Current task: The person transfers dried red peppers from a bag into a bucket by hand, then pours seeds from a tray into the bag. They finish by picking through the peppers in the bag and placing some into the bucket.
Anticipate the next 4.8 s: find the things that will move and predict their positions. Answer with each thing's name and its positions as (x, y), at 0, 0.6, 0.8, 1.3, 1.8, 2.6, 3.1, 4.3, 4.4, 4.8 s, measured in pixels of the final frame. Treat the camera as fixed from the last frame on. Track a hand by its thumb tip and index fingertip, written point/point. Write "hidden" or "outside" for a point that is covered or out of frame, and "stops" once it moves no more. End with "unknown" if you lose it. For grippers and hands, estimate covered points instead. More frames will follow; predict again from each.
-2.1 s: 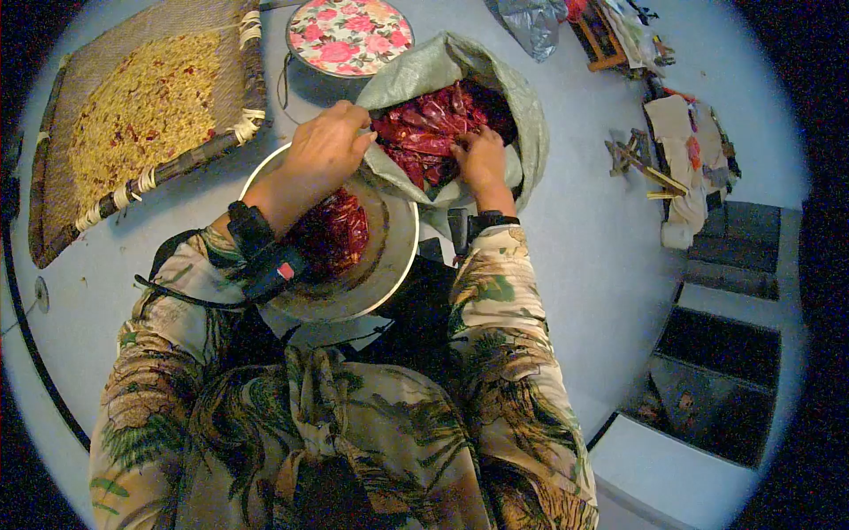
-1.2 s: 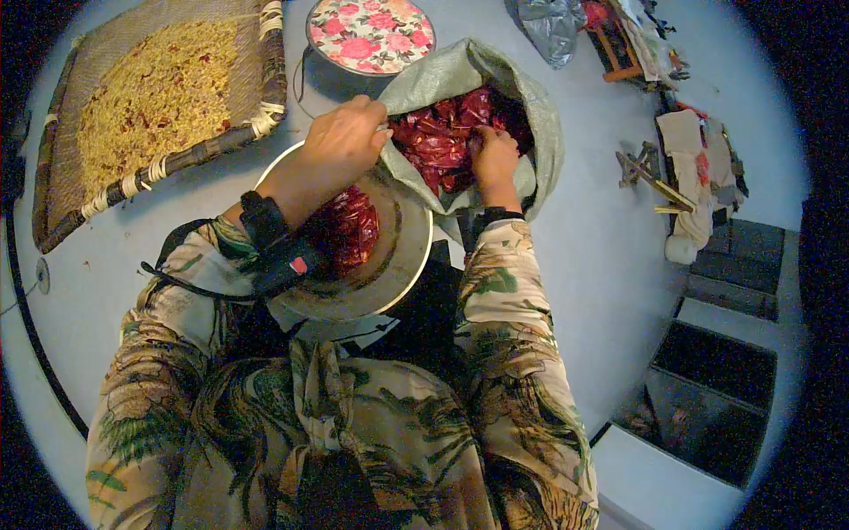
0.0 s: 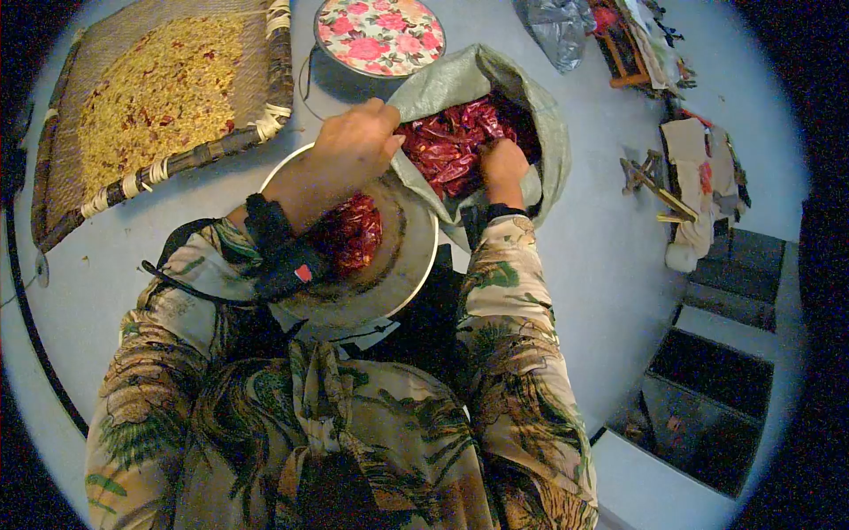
handful of dried red peppers: hidden hidden hidden hidden hidden hidden hidden (332, 228) (338, 227) (457, 157)
left hand: (398, 138)/(389, 125) (398, 139)/(387, 127) (395, 137)/(386, 124) (391, 147)/(380, 132) (382, 174)/(386, 170) (316, 136)/(304, 123) (331, 122)/(315, 115) (345, 127)/(328, 116) (350, 127)/(333, 115) (369, 127)/(352, 115)
right hand: (482, 145)/(496, 152) (492, 136)/(495, 144) (506, 120)/(501, 123) (442, 91)/(440, 86) (288, 100)/(279, 83) (331, 218)/(330, 205) (320, 253)/(318, 239) (332, 234)/(324, 214) (348, 229)/(338, 204) (470, 163)/(473, 133)

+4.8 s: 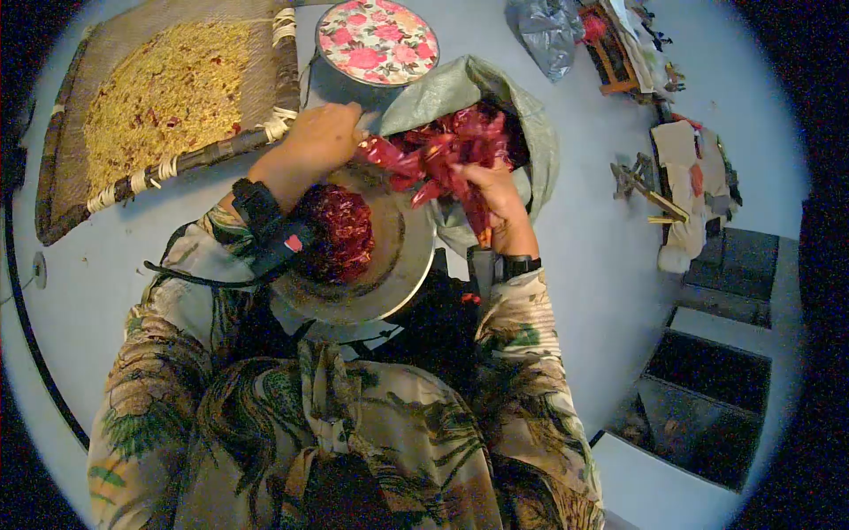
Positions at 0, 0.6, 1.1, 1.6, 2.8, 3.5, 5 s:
green woven sack: (475, 143) (473, 142) (476, 141) (485, 137) (509, 138) (513, 134) (477, 144)
handful of dried red peppers: (444, 162) (505, 146) hidden hidden hidden hidden hidden
left hand: (365, 134)/(351, 123) (404, 133)/(387, 118) (403, 120)/(397, 118) (433, 85)/(432, 89) (473, 53)/(471, 63) (482, 45)/(479, 56) (331, 139)/(326, 130)
right hand: (456, 166)/(459, 139) (506, 151)/(509, 138) (519, 147)/(544, 130) (524, 161)/(546, 143) (487, 203)/(488, 179) (506, 205)/(515, 202) (350, 241)/(349, 230)

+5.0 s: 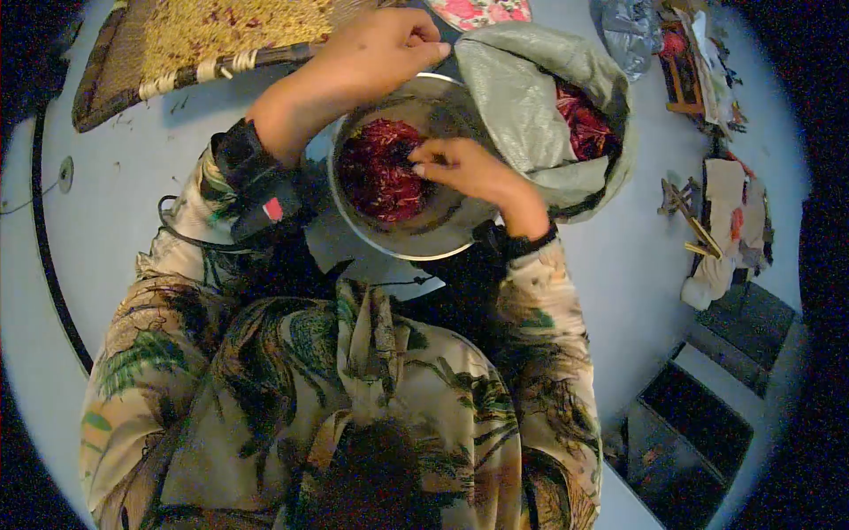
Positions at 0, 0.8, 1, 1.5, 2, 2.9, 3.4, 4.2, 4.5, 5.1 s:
green woven sack: (547, 119) (547, 119) (547, 119) (547, 119) (547, 119) (547, 119) (547, 119) (569, 124) (614, 121) (620, 114)
handful of dried red peppers: hidden hidden hidden hidden hidden (461, 141) (614, 123) (632, 137) (616, 115) (613, 109)
left hand: (441, 52)/(431, 47) (451, 56)/(429, 46) (444, 49)/(425, 39) (455, 52)/(440, 42) (452, 51)/(439, 43) (418, 41)/(401, 32) (505, 88)/(462, 76) (536, 101)/(519, 88) (591, 80)/(584, 59) (592, 74)/(584, 58)
right hand: (423, 171)/(421, 161) (387, 142)/(388, 131) (375, 158)/(373, 147) (378, 172)/(376, 159) (375, 177)/(372, 162) (464, 154)/(461, 126) (632, 132)/(624, 112) (637, 141)/(637, 129) (622, 124)/(647, 123) (642, 124)/(653, 109)

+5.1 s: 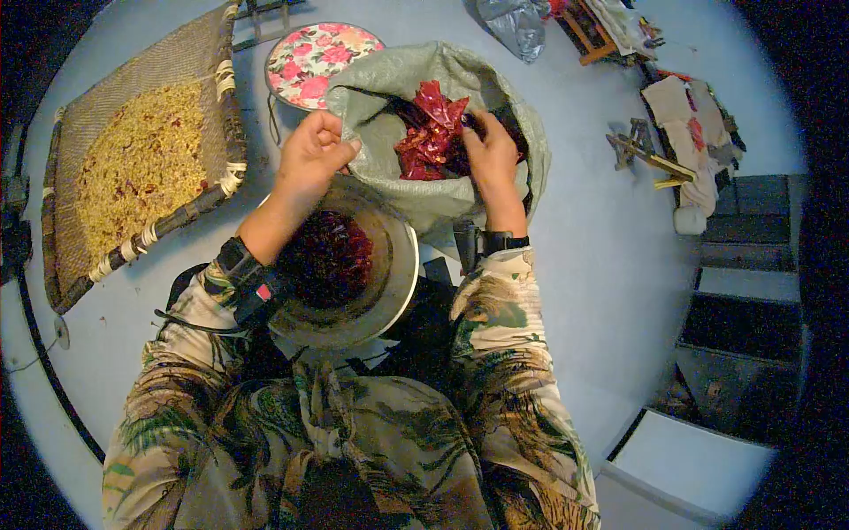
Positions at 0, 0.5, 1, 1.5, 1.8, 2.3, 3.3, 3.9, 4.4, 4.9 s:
green woven sack: (438, 135) (444, 137) (453, 125) (449, 132) (442, 136) (427, 160) (400, 156) stops
handful of dried red peppers: hidden hidden hidden hidden hidden hidden hidden hidden (329, 242) (302, 261)
left hand: (357, 144)/(347, 134) (363, 149)/(352, 136) (367, 147)/(354, 129) (364, 149)/(352, 133) (356, 163)/(347, 149) (320, 159)/(314, 157) (210, 177)/(212, 182) (236, 172)/(235, 174) (240, 174)/(238, 173) (262, 165)/(259, 162)
right hand: (465, 131)/(475, 109) (412, 182)/(416, 164) (439, 141)/(448, 133) (413, 184)/(423, 179) (421, 193)/(434, 186) (316, 264)/(319, 251) (315, 265)/(317, 255) (315, 258)/(315, 246) (311, 265)/(309, 250) (298, 271)/(290, 252)

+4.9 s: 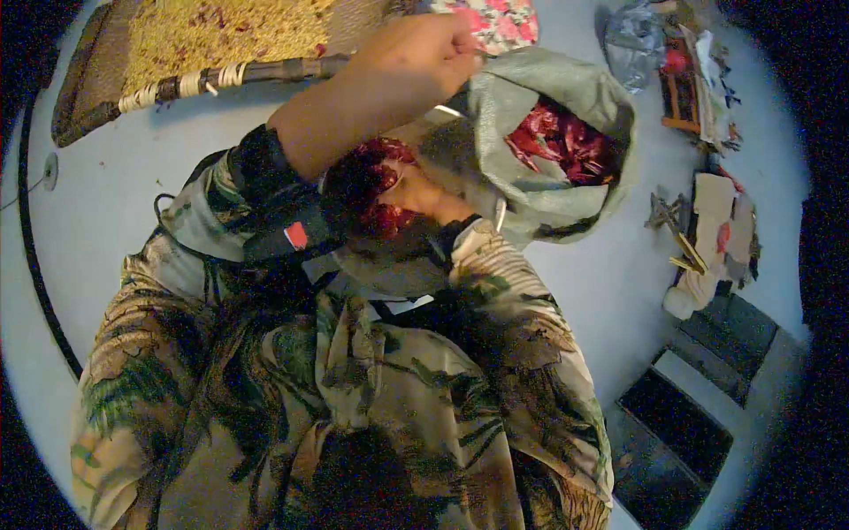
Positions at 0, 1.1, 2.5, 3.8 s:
handful of dried red peppers: (382, 185) (576, 152) hidden hidden
left hand: (476, 61)/(462, 55) (482, 125)/(461, 110) (455, 80)/(436, 64) (460, 50)/(436, 37)
right hand: (375, 195)/(370, 170) (614, 177)/(627, 167) (377, 170)/(379, 152) (363, 168)/(361, 151)

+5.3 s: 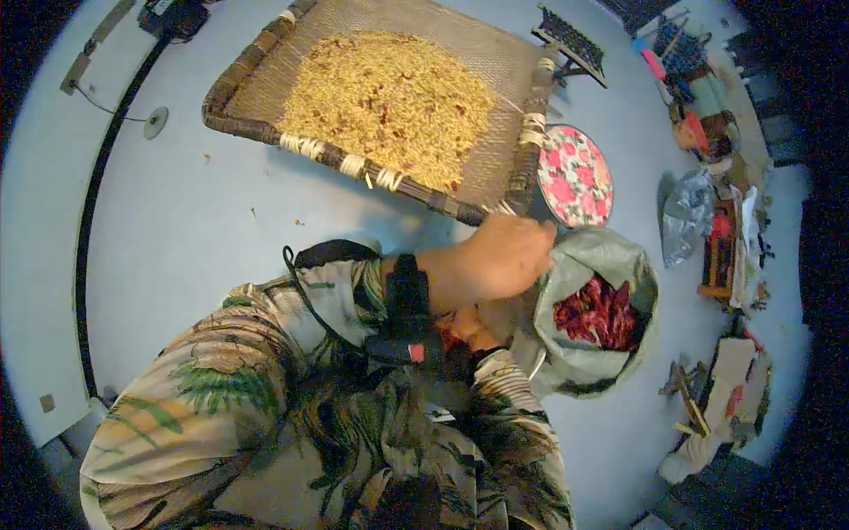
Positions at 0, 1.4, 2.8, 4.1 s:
green woven sack: (596, 311) (596, 311) (606, 327) (639, 361)
handful of dried red peppers: (447, 334) (617, 321) hidden hidden
left hand: (548, 261)/(538, 241) (557, 304)/(538, 282) (577, 272)/(570, 269) (675, 250)/(662, 239)
right hand: (433, 317)/(433, 292) (626, 328)/(632, 320) (553, 368)/(569, 349) (586, 401)/(589, 383)

